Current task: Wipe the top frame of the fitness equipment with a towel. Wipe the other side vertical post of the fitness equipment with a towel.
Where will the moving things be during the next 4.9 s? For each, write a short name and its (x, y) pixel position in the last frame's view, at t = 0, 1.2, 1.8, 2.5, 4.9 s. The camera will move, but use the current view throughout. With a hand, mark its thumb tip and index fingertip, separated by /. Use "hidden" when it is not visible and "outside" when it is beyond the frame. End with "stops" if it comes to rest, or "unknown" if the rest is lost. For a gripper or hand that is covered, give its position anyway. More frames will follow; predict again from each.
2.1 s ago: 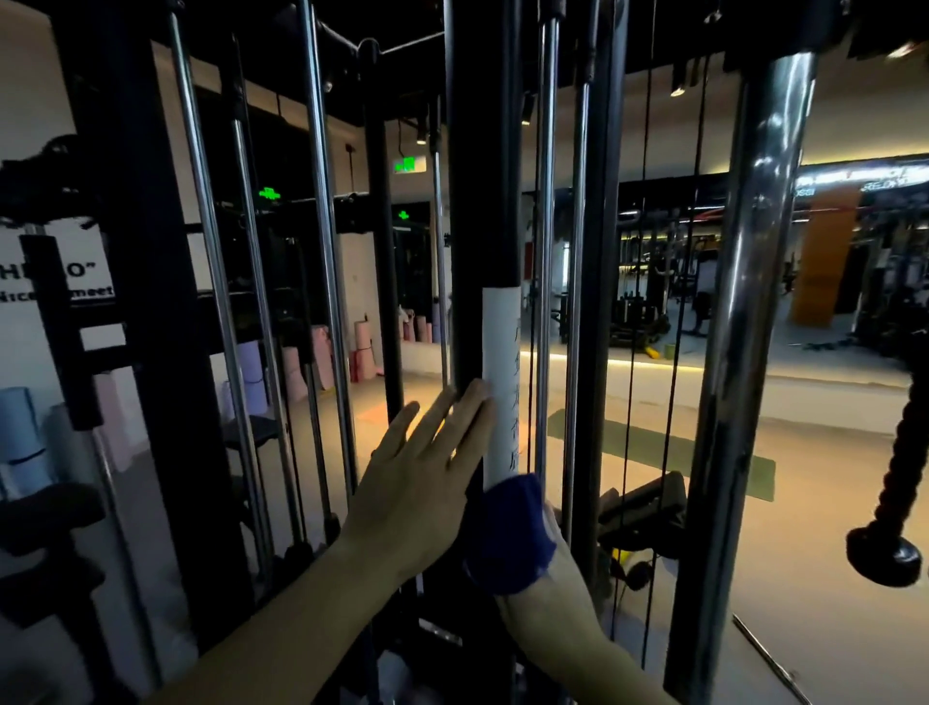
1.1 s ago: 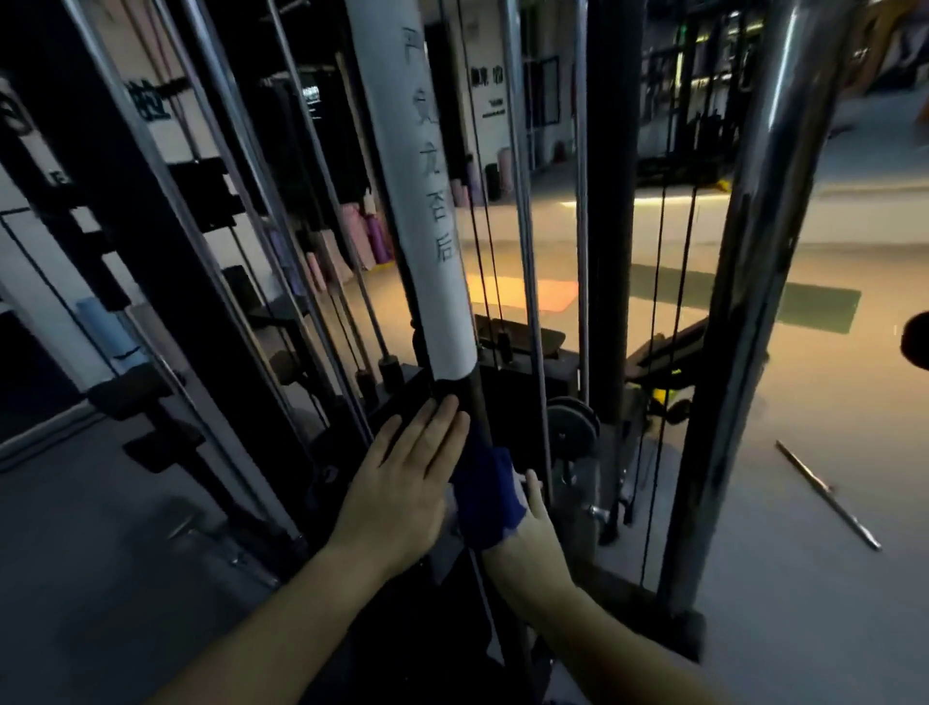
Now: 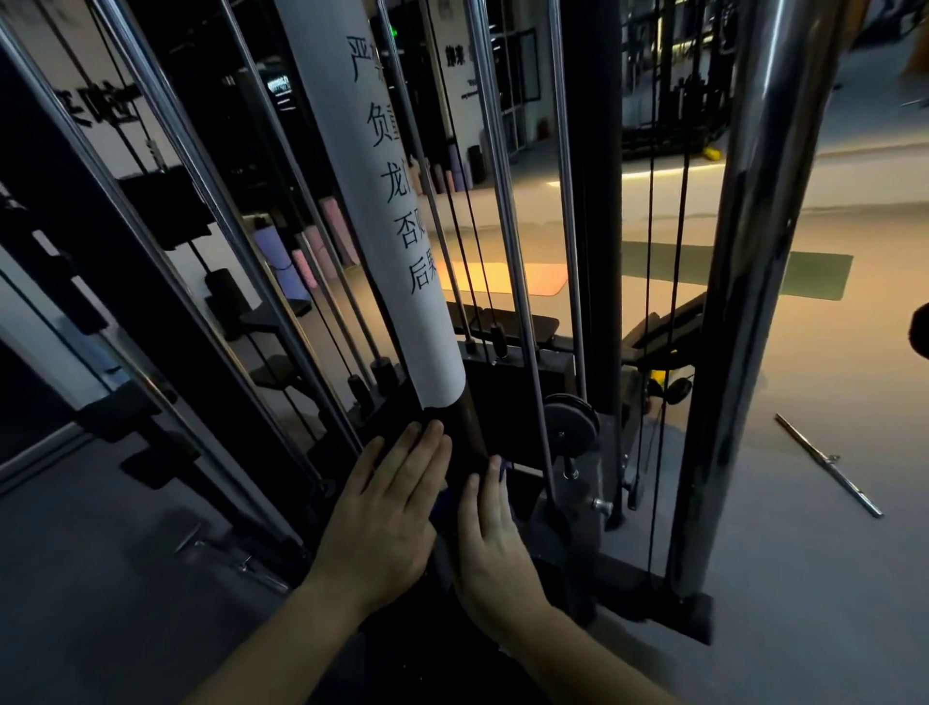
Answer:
dark blue towel: (476, 474) hidden (500, 587) (447, 403) hidden
left hand: (423, 508)/(440, 433) (439, 593)/(475, 523) (440, 606)/(486, 554) (407, 544)/(387, 452) unknown
right hand: (452, 530)/(480, 470) (519, 625)/(540, 563) (488, 594)/(519, 562) (433, 464)/(429, 399) unknown

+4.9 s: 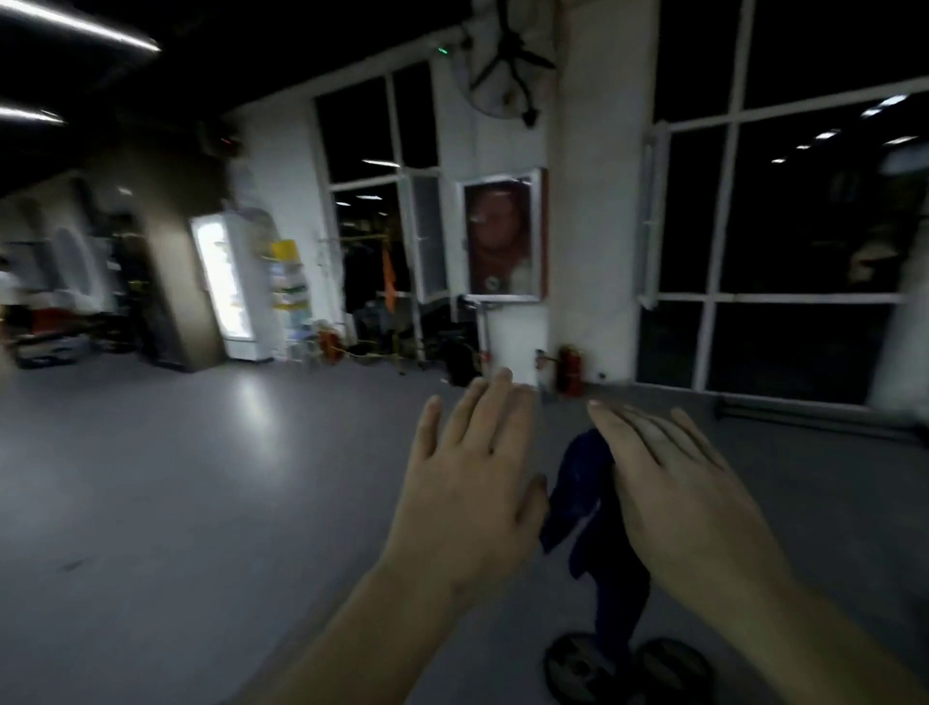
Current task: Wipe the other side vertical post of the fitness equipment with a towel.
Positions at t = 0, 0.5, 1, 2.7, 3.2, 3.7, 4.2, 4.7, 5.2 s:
dark blue towel: (599, 531) (808, 435) outside hidden hidden hidden hidden hidden hidden
left hand: (545, 473)/(526, 387) (788, 410)/(782, 359) outside unknown
right hand: (657, 510)/(639, 418) (819, 424)/(828, 406) outside unknown

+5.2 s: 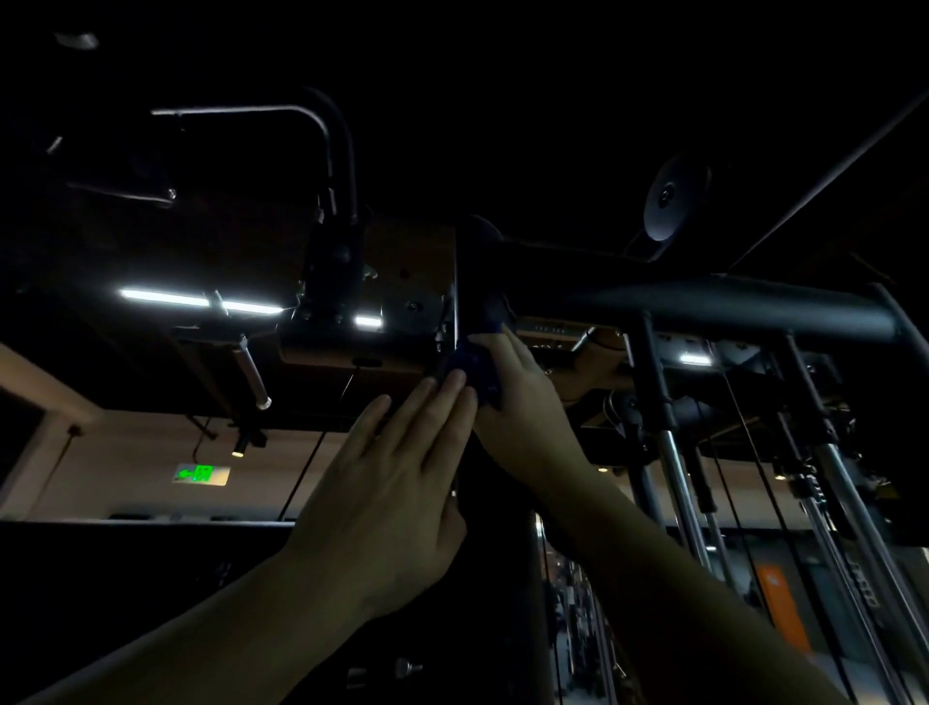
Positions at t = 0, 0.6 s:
dark blue towel: (478, 363) (489, 379)
right hand: (461, 388)/(461, 343) (451, 422)/(472, 344)

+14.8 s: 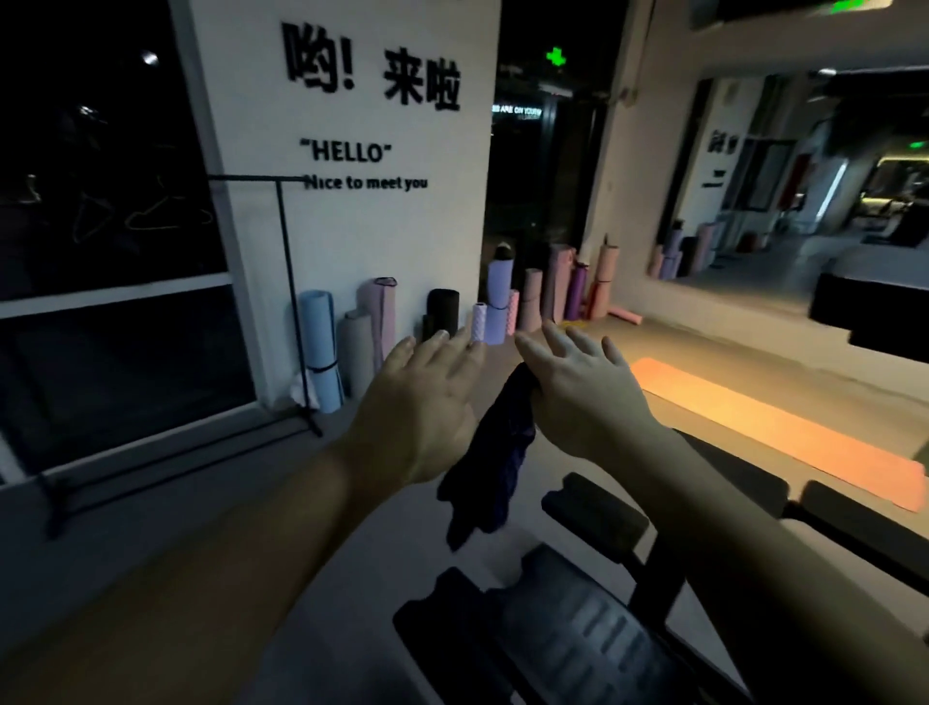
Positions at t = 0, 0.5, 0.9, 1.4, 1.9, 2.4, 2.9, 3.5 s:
dark blue towel: (491, 458) (276, 410) (238, 365) (364, 288) (473, 291) (576, 295) (673, 289) (732, 294)
left hand: (457, 415)/(461, 367) (231, 328)/(250, 285) (230, 300)/(249, 273) (363, 251)/(372, 233) (484, 257)/(499, 244) (595, 263)/(614, 251) (685, 265)/(717, 264) (745, 258)/(787, 261)
right hand: (525, 381)/(520, 326) (292, 345)/(295, 295) (273, 309)/(281, 284) (376, 265)/(387, 247) (487, 274)/(503, 261) (600, 276)/(618, 269) (694, 277)/(718, 266) (744, 277)/(774, 270)

